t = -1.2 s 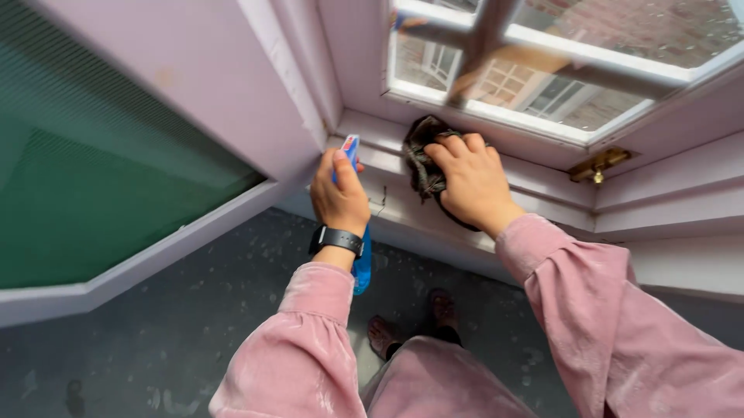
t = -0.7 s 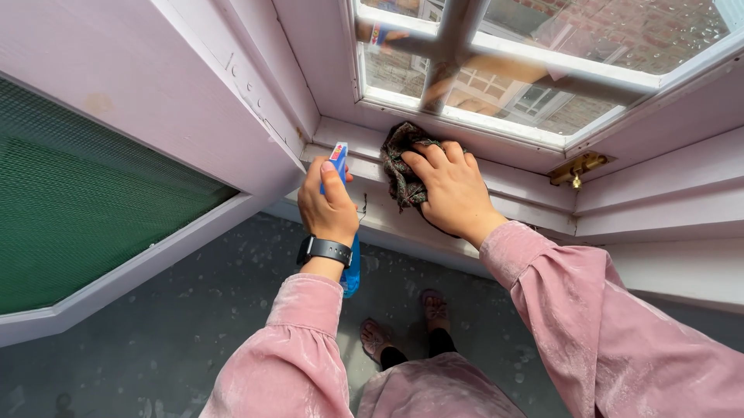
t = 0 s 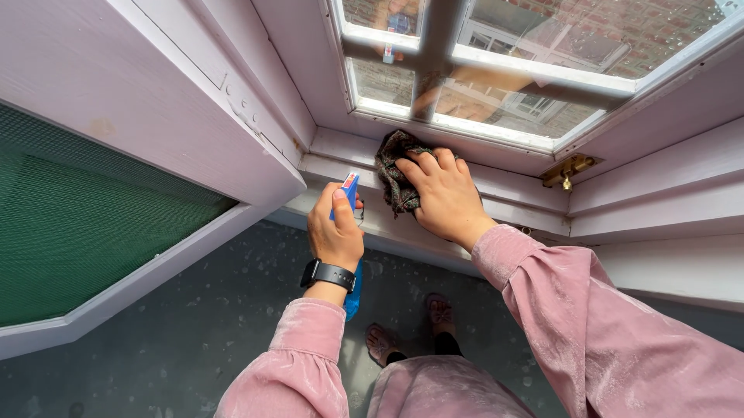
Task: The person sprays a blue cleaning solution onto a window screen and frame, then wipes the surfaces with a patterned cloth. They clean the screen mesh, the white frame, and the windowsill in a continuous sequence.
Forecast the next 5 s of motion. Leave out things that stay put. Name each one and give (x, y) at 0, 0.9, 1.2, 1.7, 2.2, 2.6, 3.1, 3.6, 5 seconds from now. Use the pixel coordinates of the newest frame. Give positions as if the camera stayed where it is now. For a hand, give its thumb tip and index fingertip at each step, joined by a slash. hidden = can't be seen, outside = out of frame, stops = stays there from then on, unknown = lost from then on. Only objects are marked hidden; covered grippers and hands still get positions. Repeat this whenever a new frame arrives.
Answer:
blue spray bottle: (348, 238) (332, 214) (335, 222) (340, 206) (348, 184) (364, 167) (384, 165) (400, 156) (458, 182)
dark patterned cloth: (406, 172) (342, 148) (374, 161) (422, 173) (380, 161) (449, 173) (417, 163) (452, 175) (502, 184)
left hand: (338, 194)/(355, 199) (310, 194)/(328, 175) (309, 196)/(329, 180) (318, 179)/(340, 169) (342, 156)/(356, 142) (346, 147)/(378, 128) (372, 161)/(395, 126) (402, 149)/(419, 123) (451, 174)/(466, 139)
right hand: (432, 204)/(400, 165) (330, 196)/(327, 175) (370, 199)/(353, 173) (423, 196)/(399, 172) (380, 189)/(364, 169) (442, 196)/(429, 165) (397, 187)/(388, 174) (413, 177)/(415, 166) (493, 212)/(491, 174)

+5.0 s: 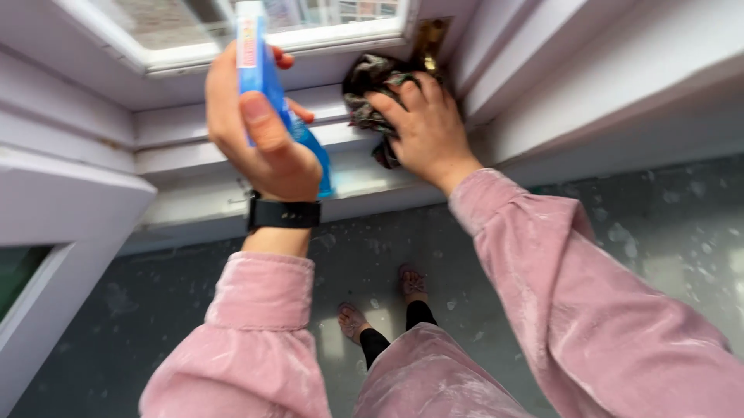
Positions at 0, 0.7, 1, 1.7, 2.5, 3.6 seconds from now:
blue spray bottle: (281, 110) (290, 114) (299, 110) (298, 108) (299, 111) (274, 121)
dark patterned cloth: (386, 102) (389, 110) (412, 102) (422, 113) (402, 142) (344, 157)
left hand: (245, 99)/(273, 52) (252, 100)/(277, 51) (262, 103)/(286, 49) (255, 92)/(280, 52) (259, 96)/(281, 57) (233, 108)/(258, 61)
right hand: (391, 136)/(369, 95) (400, 142)/(361, 109) (397, 134)/(391, 92) (384, 138)/(390, 97) (366, 157)/(365, 124) (311, 150)/(290, 130)

